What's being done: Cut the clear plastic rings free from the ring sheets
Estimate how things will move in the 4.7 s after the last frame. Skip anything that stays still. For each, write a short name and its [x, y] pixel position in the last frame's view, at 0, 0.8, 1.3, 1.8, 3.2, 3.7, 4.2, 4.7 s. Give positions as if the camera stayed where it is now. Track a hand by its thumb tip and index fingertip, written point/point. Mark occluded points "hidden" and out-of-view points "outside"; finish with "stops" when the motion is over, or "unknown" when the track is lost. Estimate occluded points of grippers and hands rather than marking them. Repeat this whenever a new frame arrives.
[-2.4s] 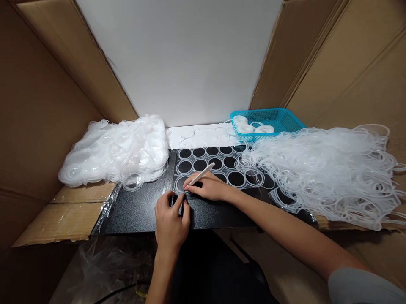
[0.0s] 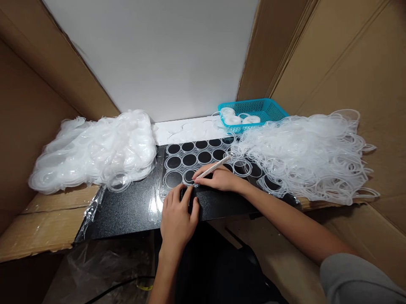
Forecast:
white pen-shaped craft knife: [212, 169] [196, 155] [228, 167] [228, 166] [224, 164] [220, 181] [237, 158] [241, 163]
left hand: [194, 198]/[194, 187] [192, 197]/[192, 187] [201, 197]/[203, 181] [209, 196]/[208, 181] [211, 194]/[209, 180] [209, 194]/[207, 183] [209, 190]/[208, 181] [223, 190]/[222, 179]
right hand: [195, 181]/[192, 181] [192, 152]/[187, 153] [209, 174]/[204, 174] [211, 177]/[207, 179] [209, 175]/[205, 177] [207, 175]/[200, 174] [221, 158]/[214, 160] [223, 171]/[219, 171]

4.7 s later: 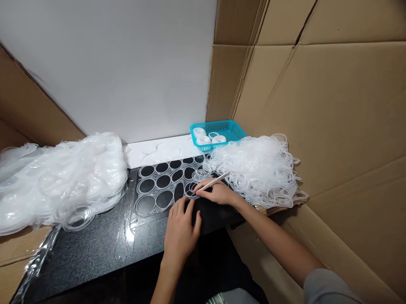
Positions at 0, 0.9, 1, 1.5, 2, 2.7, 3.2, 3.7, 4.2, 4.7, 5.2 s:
white pen-shaped craft knife: [213, 183] [213, 184] [213, 184] [211, 199] [210, 166] [214, 188] [214, 191] [213, 191] [211, 214] [209, 174] [200, 167]
left hand: [197, 212]/[197, 200] [198, 212]/[196, 199] [197, 212]/[196, 200] [197, 210]/[195, 200] [182, 217]/[180, 210] [198, 219]/[197, 204] [198, 219]/[198, 205] [198, 219]/[197, 205] [197, 218]/[195, 205] [197, 220]/[195, 207] [195, 219]/[197, 208]
right hand: [196, 193]/[193, 193] [197, 194]/[194, 195] [197, 194]/[194, 195] [196, 192]/[188, 191] [194, 172]/[188, 173] [198, 199]/[195, 200] [198, 201]/[195, 201] [198, 200]/[194, 201] [200, 199]/[192, 196] [198, 176]/[193, 178] [184, 175]/[179, 177]

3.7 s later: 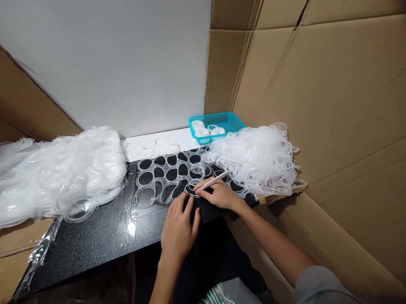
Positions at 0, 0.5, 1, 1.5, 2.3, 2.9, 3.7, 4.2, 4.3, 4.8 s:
white pen-shaped craft knife: [212, 182] [210, 204] [207, 165] [198, 158] [219, 160] [216, 163] [234, 159] [225, 162] stops
left hand: [197, 209]/[196, 195] [196, 208]/[193, 196] [196, 210]/[193, 198] [194, 209]/[196, 199] [195, 181]/[194, 180] [198, 183]/[202, 186] [196, 184]/[198, 181] [200, 178]/[202, 180] [200, 180]/[203, 182] [194, 181]/[197, 184]
right hand: [196, 191]/[193, 192] [198, 190]/[191, 187] [196, 167]/[191, 169] [182, 166]/[177, 168] [201, 164]/[195, 165] [199, 168]/[194, 170] [212, 159]/[207, 160] [205, 166]/[200, 168] stops

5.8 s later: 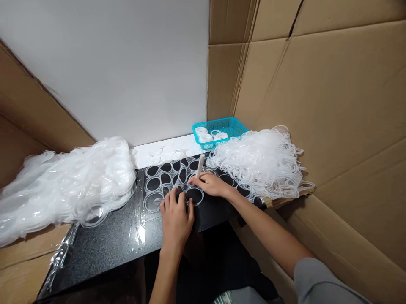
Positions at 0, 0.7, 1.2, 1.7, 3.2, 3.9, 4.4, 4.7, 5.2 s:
white pen-shaped craft knife: [200, 167] [205, 169] [207, 169] [206, 170] [206, 171] [207, 171] [207, 177] [210, 174] [208, 193]
left hand: [189, 200]/[187, 195] [194, 197]/[194, 188] stops
right hand: [189, 180]/[187, 186] [193, 181]/[192, 181] [192, 181]/[192, 183] [193, 182]/[192, 184] [193, 181]/[193, 183] [193, 182]/[192, 184] [193, 183]/[190, 186] [195, 182]/[192, 184] [196, 187]/[190, 185]

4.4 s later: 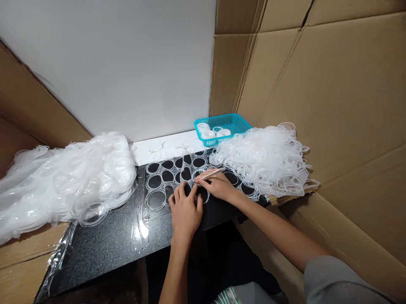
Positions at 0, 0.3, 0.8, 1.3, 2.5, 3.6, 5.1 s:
white pen-shaped craft knife: [211, 174] [214, 171] [211, 190] [210, 150] [205, 162] [203, 144] [189, 189]
left hand: [197, 195]/[197, 185] [197, 196]/[198, 185] [197, 194]/[197, 185] [197, 195]/[198, 189] [200, 199]/[196, 187] [204, 201]/[203, 192] [191, 200]/[189, 190]
right hand: [196, 180]/[193, 184] [199, 179]/[195, 181] [199, 184]/[193, 183] [199, 146]/[195, 150] [192, 177]/[192, 178] [192, 143]/[188, 148] [181, 183]/[174, 184]

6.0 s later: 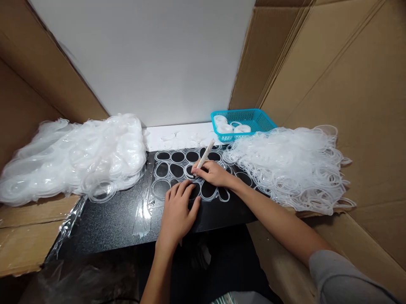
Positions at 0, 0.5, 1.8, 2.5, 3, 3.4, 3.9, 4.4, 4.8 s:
white pen-shaped craft knife: [204, 157] [206, 160] [208, 160] [206, 180] [200, 165] [207, 137] [188, 156] [190, 158] [190, 158]
left hand: [197, 196]/[197, 187] [198, 196]/[198, 187] [198, 196]/[198, 187] [199, 196]/[198, 185] [198, 197]/[198, 187] [196, 198]/[200, 187] [179, 197]/[179, 185] stops
right hand: [191, 170]/[191, 174] [192, 172]/[190, 176] [193, 172]/[191, 177] [192, 179]/[186, 181] [188, 170]/[184, 174] [198, 130]/[194, 134] [173, 171]/[172, 174] [175, 174]/[174, 176] [176, 174]/[174, 176]

